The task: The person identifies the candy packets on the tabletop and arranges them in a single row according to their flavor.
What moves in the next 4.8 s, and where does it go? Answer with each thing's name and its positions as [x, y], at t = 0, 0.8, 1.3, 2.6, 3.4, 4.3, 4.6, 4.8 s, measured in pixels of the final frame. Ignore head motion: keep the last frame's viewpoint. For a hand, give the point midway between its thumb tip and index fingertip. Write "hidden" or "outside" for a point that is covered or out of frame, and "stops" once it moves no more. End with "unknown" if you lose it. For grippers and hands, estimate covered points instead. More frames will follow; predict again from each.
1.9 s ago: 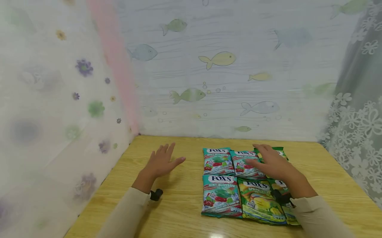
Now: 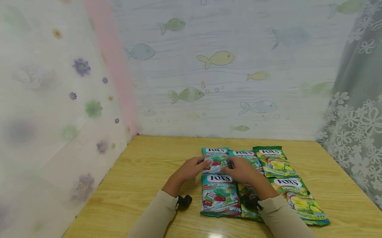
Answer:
teal Fox's Mint Blossom candy packet: [216, 161] [215, 162] [214, 161] [210, 160] [199, 154] [184, 151] [179, 151] [175, 152]
left hand: [207, 158] [205, 158] [204, 160] [199, 160] [187, 155] [171, 151] [166, 151] [163, 151]
right hand: [222, 167] [218, 168] [220, 165] [218, 162] [206, 159] [192, 154] [187, 154] [183, 154]

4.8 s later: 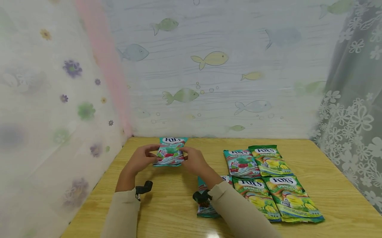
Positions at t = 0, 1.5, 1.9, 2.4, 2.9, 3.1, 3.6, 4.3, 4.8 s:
teal Fox's Mint Blossom candy packet: [171, 152] [157, 158] stops
left hand: [159, 152] [144, 157] [142, 158] [141, 158] [139, 162] [139, 163] [137, 161] [139, 163] [140, 163]
right hand: [179, 155] [166, 162] [164, 162] [161, 160] [165, 160] [163, 162] [160, 163] [161, 164] [163, 163]

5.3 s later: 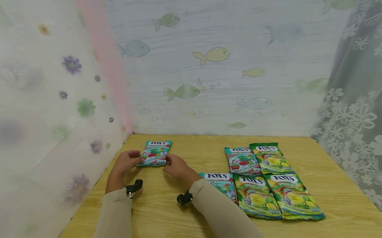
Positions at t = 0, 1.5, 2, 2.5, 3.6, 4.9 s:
left hand: [140, 155] [158, 136] [167, 137] [185, 144] [212, 152] [234, 160]
right hand: [162, 161] [178, 150] [198, 152] [218, 152] [249, 147] [246, 154]

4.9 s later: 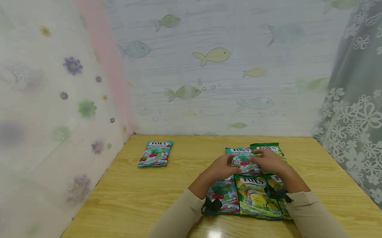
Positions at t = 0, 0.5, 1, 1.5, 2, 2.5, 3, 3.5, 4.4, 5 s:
teal Fox's Mint Blossom candy packet: [243, 161] [243, 161] [239, 159] [238, 160] [239, 159] [239, 158] [237, 154] [233, 149] [211, 144] [198, 144]
left hand: [237, 162] [235, 161] [229, 159] [226, 158] [227, 157] [228, 156] [226, 152] [221, 147] [200, 140] [186, 138]
right hand: [249, 155] [247, 157] [243, 157] [245, 156] [245, 156] [244, 153] [244, 150] [239, 145] [220, 142] [207, 142]

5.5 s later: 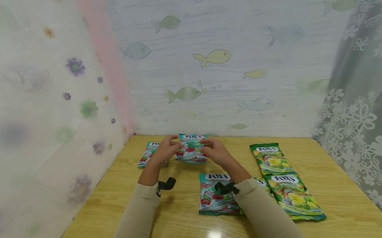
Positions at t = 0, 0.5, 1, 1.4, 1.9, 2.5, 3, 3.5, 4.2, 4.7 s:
teal Fox's Mint Blossom candy packet: [192, 148] [188, 151] [183, 154] [182, 154] [181, 155] [178, 155] stops
left hand: [180, 140] [176, 141] [173, 143] [173, 145] [173, 146] [169, 146] [166, 145] [166, 145] [171, 143] [181, 144]
right hand: [198, 146] [193, 149] [187, 151] [186, 151] [183, 149] [178, 150] [174, 152] [175, 152] [177, 154] [183, 156]

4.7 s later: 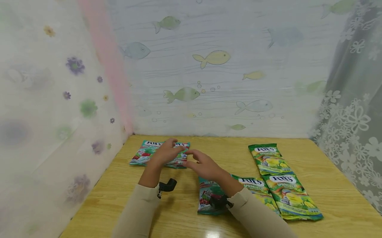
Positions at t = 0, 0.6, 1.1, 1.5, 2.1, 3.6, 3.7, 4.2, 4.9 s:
teal Fox's Mint Blossom candy packet: [211, 196] [211, 196] [211, 196] [211, 196] [217, 193] stops
left hand: [180, 144] [192, 150] [198, 165] [202, 176] [202, 186] stops
right hand: [182, 156] [199, 159] [217, 166] [223, 174] [224, 187] [225, 191] [225, 190] stops

